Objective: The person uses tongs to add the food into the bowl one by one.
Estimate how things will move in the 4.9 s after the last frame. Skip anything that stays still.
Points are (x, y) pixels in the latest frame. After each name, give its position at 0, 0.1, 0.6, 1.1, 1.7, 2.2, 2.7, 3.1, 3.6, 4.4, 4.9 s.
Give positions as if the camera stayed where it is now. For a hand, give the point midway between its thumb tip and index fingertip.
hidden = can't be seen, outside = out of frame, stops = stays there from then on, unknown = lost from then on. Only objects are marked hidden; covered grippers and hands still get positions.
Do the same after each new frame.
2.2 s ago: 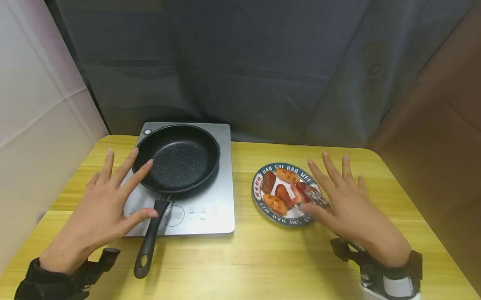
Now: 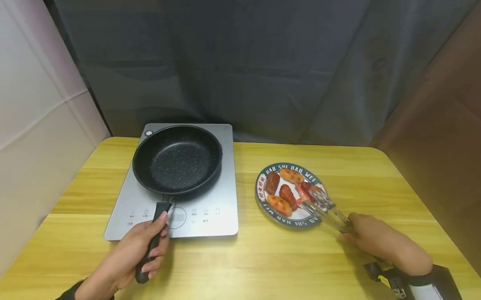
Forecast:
metal tongs: (335, 217) (335, 214) (333, 187) (316, 182) (315, 182) (315, 184) (316, 184) (317, 183) (317, 178) (301, 168) (276, 158)
golden-orange chicken wing: (292, 176) (292, 176) (292, 176) (292, 176) (292, 176) (290, 175) (290, 175) (291, 175) (291, 169) (275, 158) (249, 148)
right hand: (351, 232) (352, 230) (345, 195) (328, 188) (326, 189) (328, 191) (329, 191) (329, 189) (332, 188) (318, 178) (295, 170)

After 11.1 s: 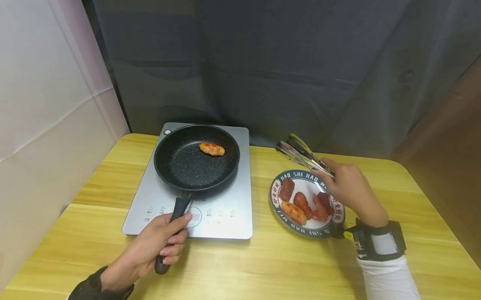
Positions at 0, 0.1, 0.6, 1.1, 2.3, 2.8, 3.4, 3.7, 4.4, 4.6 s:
metal tongs: (310, 161) (312, 163) (326, 180) (329, 196) (330, 209) (331, 208) (332, 205) (328, 199) (313, 183) (308, 180)
reddish-brown chicken drumstick: (302, 203) (302, 203) (302, 203) (302, 203) (302, 203) (303, 204) (303, 201) (299, 195) (284, 174) (279, 172)
right hand: (322, 168) (324, 171) (339, 189) (341, 206) (341, 214) (342, 214) (344, 210) (342, 205) (330, 191) (325, 188)

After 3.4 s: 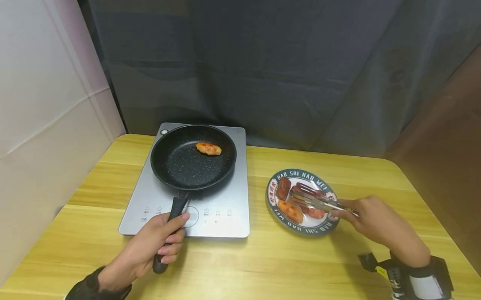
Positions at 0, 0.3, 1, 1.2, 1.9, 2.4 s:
metal tongs: (328, 203) (323, 197) (309, 182) (304, 179) (272, 162) (246, 154)
reddish-brown chicken drumstick: (299, 199) (296, 193) (281, 172) (276, 171) (245, 158) (221, 153)
right hand: (339, 208) (337, 202) (325, 189) (321, 186) (287, 171) (261, 159)

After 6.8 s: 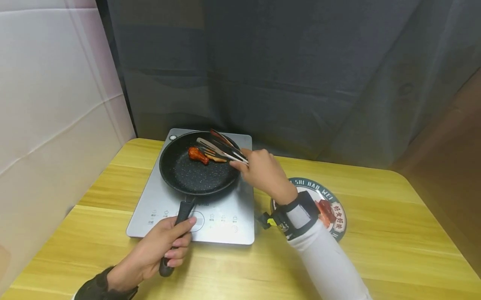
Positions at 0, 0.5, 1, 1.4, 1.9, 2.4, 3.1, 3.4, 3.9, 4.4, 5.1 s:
metal tongs: (227, 153) (241, 163) (256, 163) (285, 165) (326, 188) (355, 196) (360, 211) (358, 213) (353, 210) (352, 207) (340, 201)
dark red chicken drumstick: (327, 210) (327, 210) (327, 210) (327, 210) (327, 210) (327, 210) (327, 210) (327, 210) (325, 203) (321, 199) (312, 193)
right hand: (241, 160) (255, 169) (269, 171) (297, 178) (335, 199) (366, 208) (375, 220) (370, 222) (366, 222) (366, 217) (357, 208)

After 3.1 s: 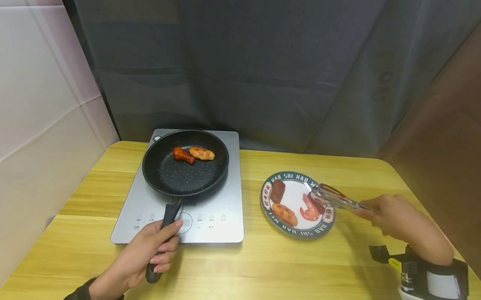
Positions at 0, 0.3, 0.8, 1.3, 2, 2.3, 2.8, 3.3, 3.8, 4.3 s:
metal tongs: (346, 201) (344, 203) (339, 201) (338, 198) (327, 193) (322, 191) (312, 185) (291, 178) (267, 171) (239, 168)
dark red chicken drumstick: (317, 202) (317, 202) (312, 196) (308, 192) (299, 187) (295, 183) (282, 176) (259, 172) (237, 167) (208, 165)
right hand: (360, 209) (355, 211) (352, 211) (352, 207) (343, 198) (340, 197) (330, 190) (311, 185) (288, 179) (256, 176)

